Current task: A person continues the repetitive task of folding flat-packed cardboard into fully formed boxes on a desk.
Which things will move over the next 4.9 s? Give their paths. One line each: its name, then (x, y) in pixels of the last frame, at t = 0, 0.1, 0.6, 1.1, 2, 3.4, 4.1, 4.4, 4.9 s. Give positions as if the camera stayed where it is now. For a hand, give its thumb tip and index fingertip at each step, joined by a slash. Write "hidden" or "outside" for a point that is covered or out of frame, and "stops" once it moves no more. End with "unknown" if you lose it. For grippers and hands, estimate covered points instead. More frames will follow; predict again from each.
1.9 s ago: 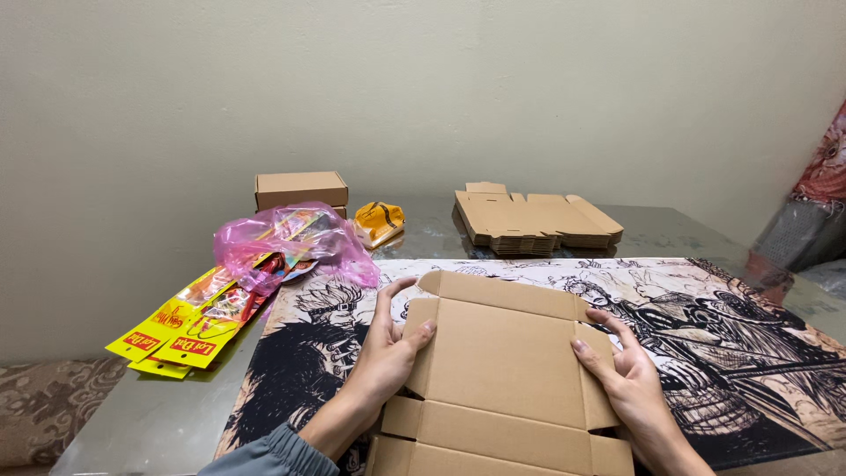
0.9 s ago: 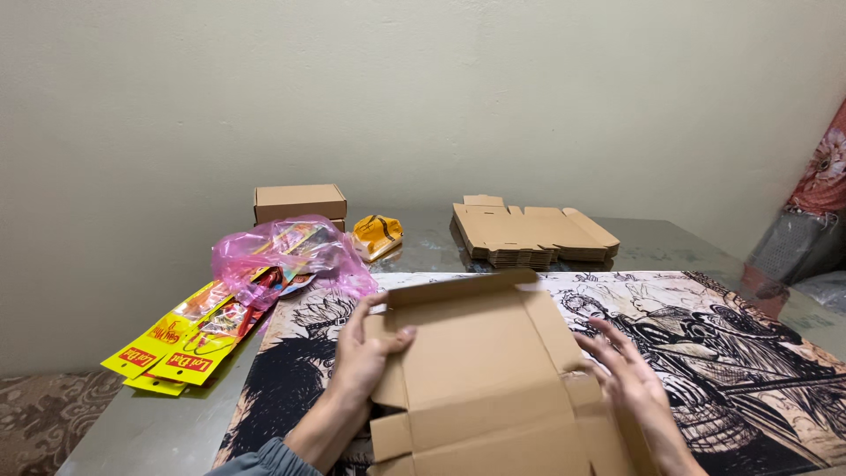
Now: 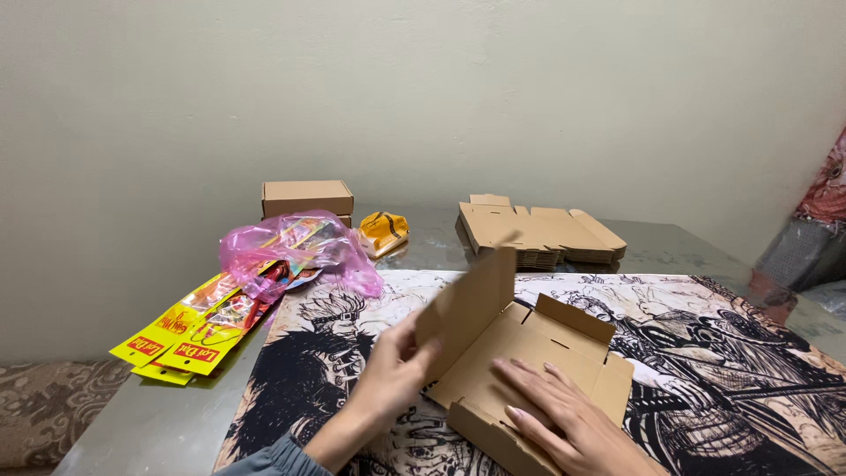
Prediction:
brown folding cardboard box: (518, 354) (520, 356) (504, 343) (469, 293) (507, 294) (536, 228) (509, 220) (567, 245) (492, 276)
left hand: (440, 344)/(441, 298) (448, 360)/(462, 317) (440, 337)/(443, 329) (412, 292)/(405, 294) (483, 342)/(479, 292) (629, 344)/(653, 307) (591, 347)/(586, 353) (513, 276)/(514, 247) (495, 323)/(449, 255)
right hand: (511, 419)/(491, 367) (506, 420)/(490, 365) (509, 380)/(488, 345) (524, 327)/(556, 356) (549, 302)/(535, 291) (538, 302)/(571, 243) (537, 298)/(570, 248) (562, 278)/(607, 244) (520, 293)/(531, 263)

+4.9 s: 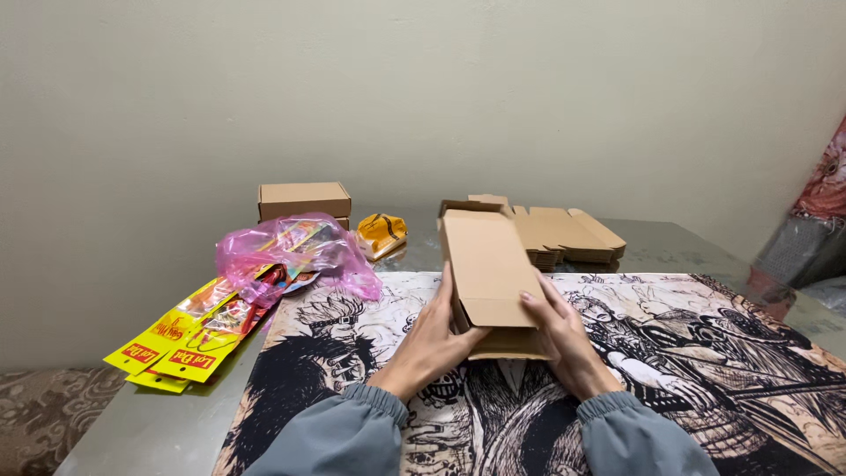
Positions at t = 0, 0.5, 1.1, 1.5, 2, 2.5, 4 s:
brown folding cardboard box: (492, 278) (493, 283) (466, 266) (477, 258) (488, 234) (489, 227) (478, 237)
left hand: (496, 327)/(448, 257) (476, 277)/(455, 262) (424, 265)/(410, 236) (430, 264)/(433, 301) (440, 266)/(449, 286) (444, 287)/(442, 282) (457, 308)/(474, 327)
right hand: (521, 296)/(532, 265) (510, 302)/(525, 276) (525, 300)/(533, 280) (526, 304)/(542, 270) (524, 308)/(547, 263) (554, 283)/(553, 254) (487, 337)/(492, 312)

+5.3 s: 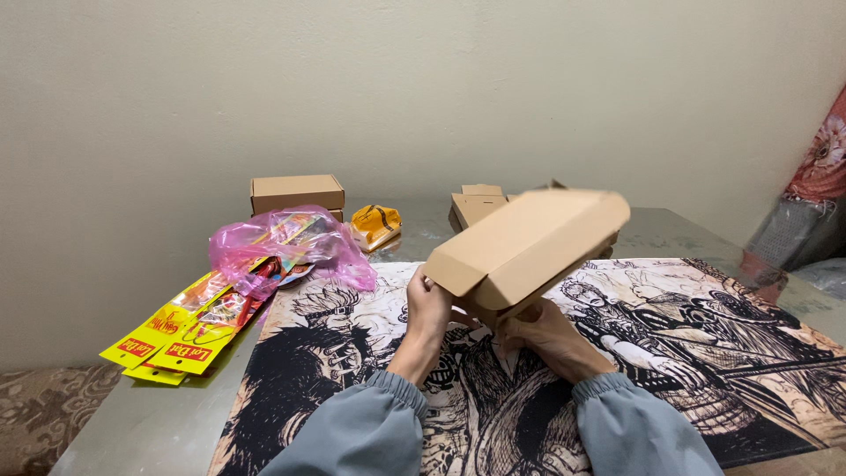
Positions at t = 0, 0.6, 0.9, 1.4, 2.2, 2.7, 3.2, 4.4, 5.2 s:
brown folding cardboard box: (522, 251) (500, 244) (488, 229) (515, 243) (511, 236) (495, 235) (534, 237) (582, 261) (593, 265)
left hand: (451, 268)/(452, 266) (435, 265)/(442, 287) (413, 280)/(414, 295) (390, 238)/(422, 259) (472, 282)/(470, 283) (477, 306)/(471, 286) (527, 327)/(509, 311) (521, 340)/(503, 342) (524, 338)/(503, 342)
right hand: (496, 325)/(495, 310) (573, 258)/(536, 265) (588, 263)/(533, 265) (566, 287)/(535, 273) (547, 280)/(534, 267) (519, 299)/(519, 268) (526, 295)/(522, 284) (499, 276)/(510, 286) (496, 274)/(514, 278)

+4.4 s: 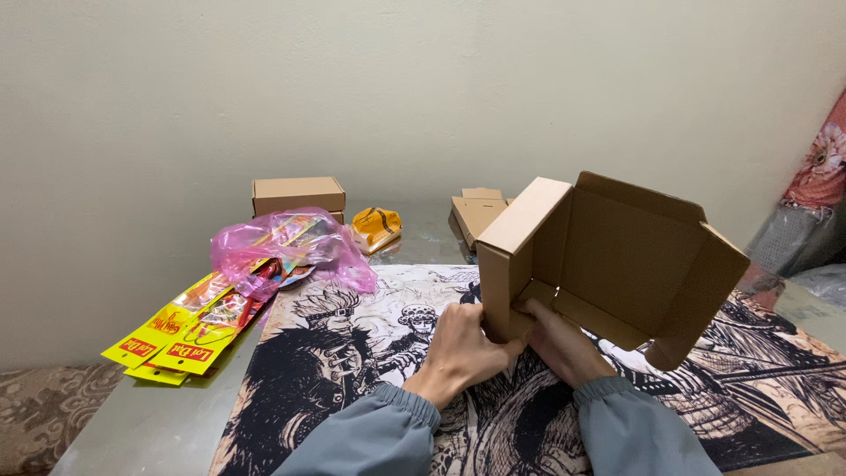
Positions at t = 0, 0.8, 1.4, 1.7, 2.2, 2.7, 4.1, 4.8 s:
brown folding cardboard box: (582, 264) (593, 268) (583, 259) (562, 242) (501, 243) (515, 250) (507, 254) (487, 278)
left hand: (521, 341)/(503, 344) (523, 340)/(503, 344) (524, 335)/(507, 346) (526, 332)/(510, 332) (514, 325)/(509, 340) (506, 273)/(473, 267) (455, 252)/(435, 259) (450, 252)/(423, 254)
right hand: (499, 278)/(510, 288) (497, 276)/(514, 280) (497, 290)/(503, 294) (521, 272)/(506, 271) (526, 270)/(517, 258) (550, 273)/(541, 279) (583, 255)/(551, 261) (529, 288)/(542, 264)

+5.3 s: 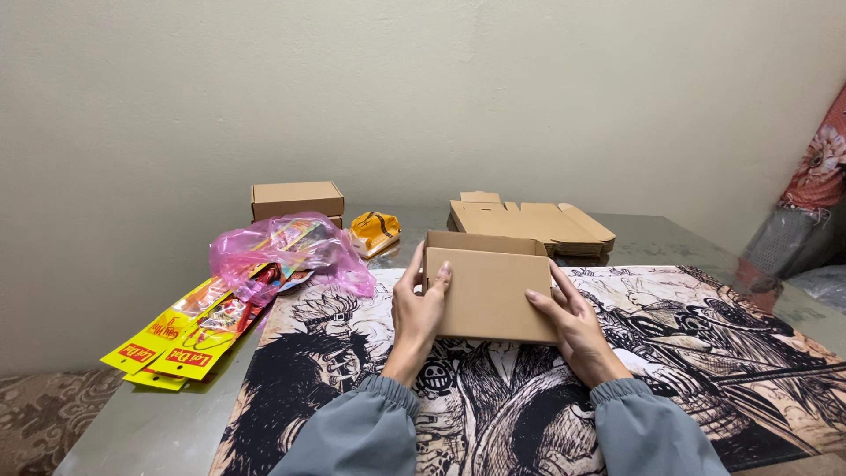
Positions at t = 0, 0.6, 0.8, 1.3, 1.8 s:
brown folding cardboard box: (489, 290) (494, 300) (496, 303) (495, 299) (435, 257)
left hand: (447, 264)/(424, 242) (453, 274)/(434, 246) (447, 278)/(421, 238) (455, 280)/(445, 259) (417, 274)/(406, 234)
right hand: (534, 295)/(551, 262) (540, 290)/(548, 268) (540, 290)/(548, 256) (561, 283)/(551, 268) (485, 243)/(482, 238)

